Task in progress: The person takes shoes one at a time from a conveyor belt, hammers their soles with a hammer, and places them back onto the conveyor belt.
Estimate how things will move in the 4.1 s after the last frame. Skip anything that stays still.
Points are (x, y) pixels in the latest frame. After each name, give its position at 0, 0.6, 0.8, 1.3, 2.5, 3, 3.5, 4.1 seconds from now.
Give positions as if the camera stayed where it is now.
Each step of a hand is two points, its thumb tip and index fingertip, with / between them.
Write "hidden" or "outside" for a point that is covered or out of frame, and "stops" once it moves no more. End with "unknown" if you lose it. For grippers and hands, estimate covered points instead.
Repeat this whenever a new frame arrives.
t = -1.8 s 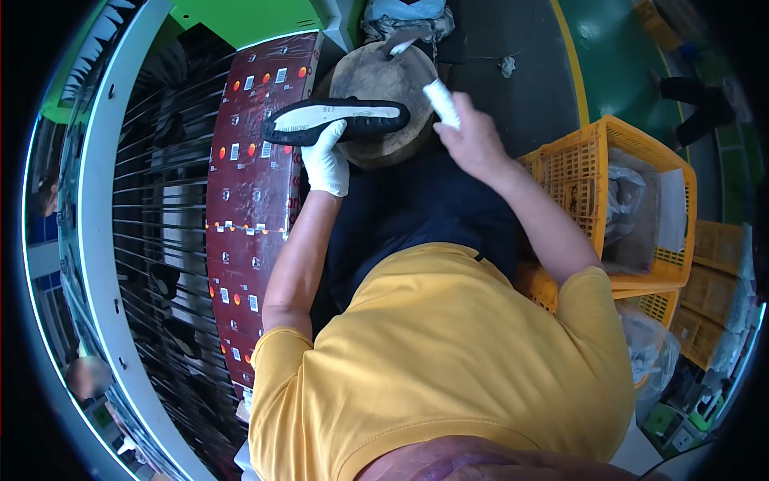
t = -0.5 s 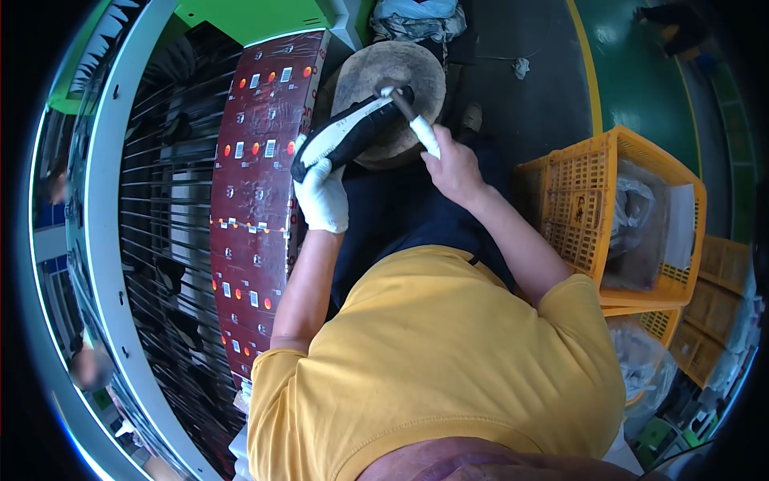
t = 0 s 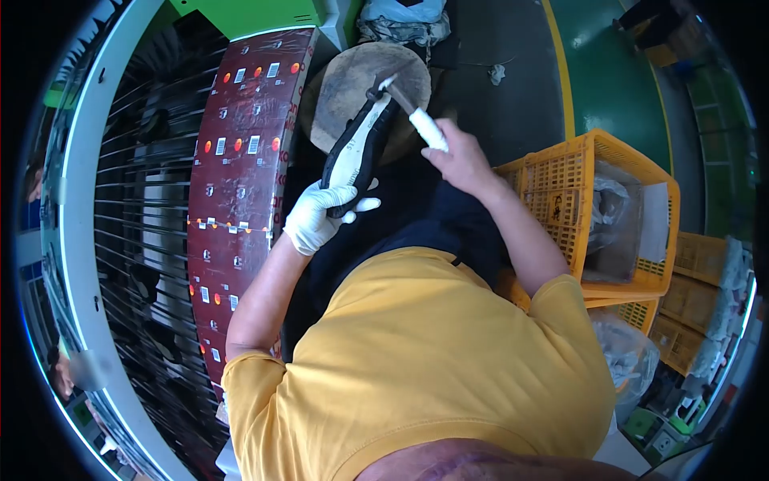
hammer with white-wrapped handle: (416, 114) (459, 62) (427, 94) (476, 70) (455, 81) (419, 87) (415, 110) (435, 114)
black shoe with white insole: (357, 147) (361, 147) (361, 145) (360, 144) (357, 143) (354, 145) (347, 144) (334, 149)
left hand: (351, 188)/(363, 172) (362, 192)/(363, 176) (362, 189)/(361, 174) (364, 187)/(363, 171) (364, 184)/(360, 170) (361, 184)/(357, 171) (353, 182)/(356, 166) (346, 184)/(346, 171)
right hand: (424, 149)/(432, 127) (438, 110)/(458, 99) (433, 129)/(446, 113) (433, 117)/(453, 105) (433, 125)/(451, 112) (419, 126)/(433, 112) (417, 149)/(435, 138) (428, 151)/(435, 139)

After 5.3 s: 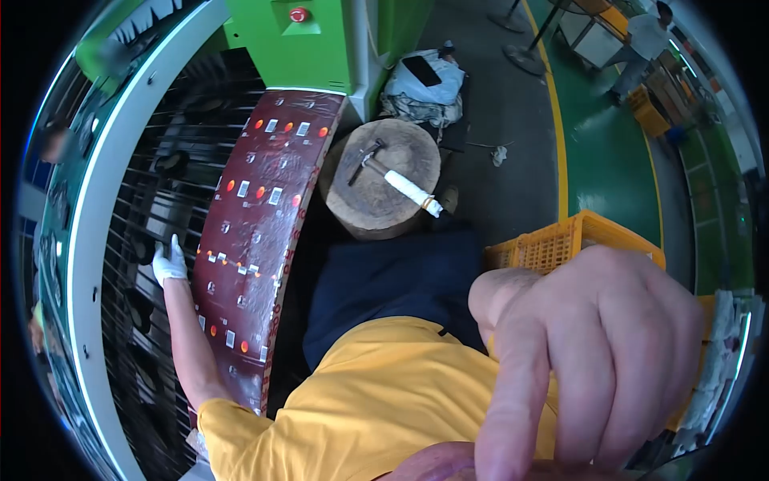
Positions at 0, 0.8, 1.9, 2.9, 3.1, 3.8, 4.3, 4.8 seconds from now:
left hand: (159, 240)/(162, 237) (214, 222)/(200, 210) (215, 223)/(201, 210) (217, 222)/(204, 209) (219, 220)/(205, 208) (219, 221)/(206, 208) (227, 222)/(213, 208) (197, 207)/(198, 203)
right hand: (663, 408)/(655, 412) (709, 328)/(692, 332) (636, 185)/(633, 197) (714, 303)/(695, 314) (712, 319)/(695, 325) (656, 394)/(656, 405) (403, 210)/(403, 201) (414, 212)/(416, 188)

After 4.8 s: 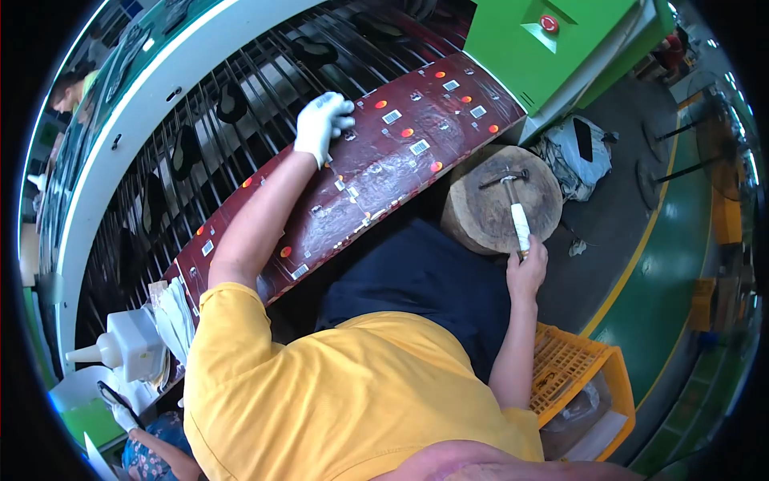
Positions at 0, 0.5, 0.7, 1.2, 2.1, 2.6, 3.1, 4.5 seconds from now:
hammer with white-wrapped handle: (517, 208) (517, 208) (516, 207) (528, 227) (514, 244) (521, 267) (563, 231) (602, 211)
black shoe with white insole: (312, 51) (311, 52) (312, 58) (435, 182) (483, 172) (465, 249) (451, 261) (450, 266)
left hand: (341, 98)/(340, 95) (329, 48)/(322, 45) (327, 65)/(324, 62) (424, 225)/(437, 209) (494, 152)/(490, 136) (500, 222)/(496, 227) (476, 247)/(472, 249) (475, 250)/(471, 250)
right hand: (515, 252)/(531, 235) (519, 242)/(532, 237) (519, 242)/(532, 234) (517, 261)/(517, 248) (491, 267)/(498, 264) (498, 289)/(503, 288) (548, 262)/(559, 245) (551, 242)/(564, 236)

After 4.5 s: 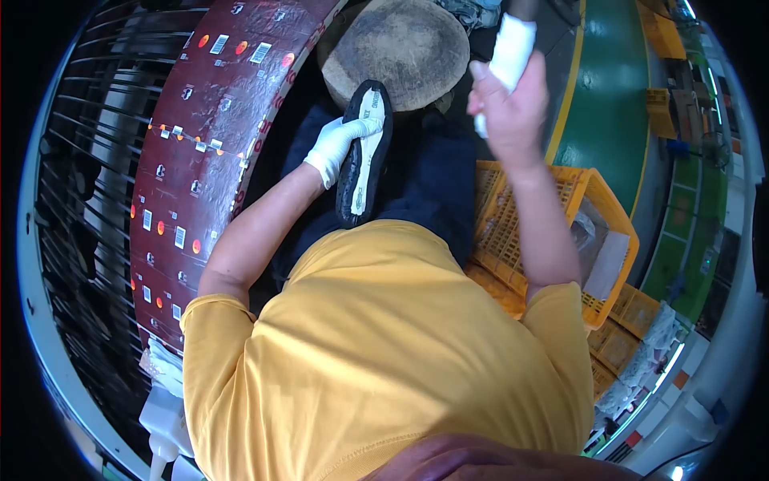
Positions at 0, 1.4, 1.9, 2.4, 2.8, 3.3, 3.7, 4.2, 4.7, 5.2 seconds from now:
hammer with white-wrapped handle: (519, 22) (415, 97) (517, 54) (447, 96) (463, 86) (456, 89) (443, 90) (546, 32) (472, 48) (457, 63)
black shoe with white insole: (364, 153) (362, 153) (363, 153) (362, 153) (363, 142) (361, 58) (381, 92) (392, 96) (391, 94) (386, 87)
left hand: (378, 123)/(377, 124) (378, 125)/(377, 126) (380, 127)/(377, 126) (380, 127)/(376, 126) (379, 112)/(376, 110) (344, 68)/(337, 52) (326, 99)/(365, 91) (387, 136)/(393, 124) (389, 136)/(395, 123) (384, 126)/(392, 114)
right hand: (463, 76)/(479, 64) (430, 120)/(444, 101) (462, 95)/(475, 91) (443, 135)/(458, 121) (457, 123)/(466, 115) (454, 122)/(470, 110) (438, 122)/(453, 111) (511, 69)/(531, 58) (453, 91)/(471, 80) (454, 95)/(472, 79)

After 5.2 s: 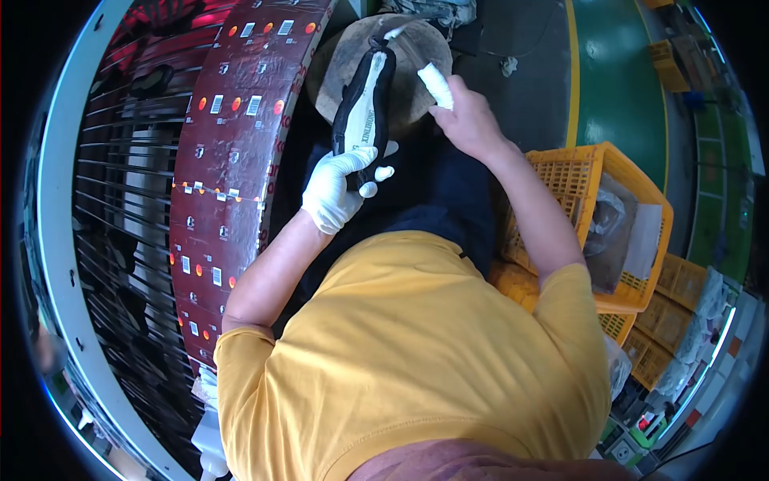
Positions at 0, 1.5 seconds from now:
hammer with white-wrapped handle: (428, 72) (475, 67)
right hand: (433, 104)/(446, 83) (443, 114)/(460, 99)

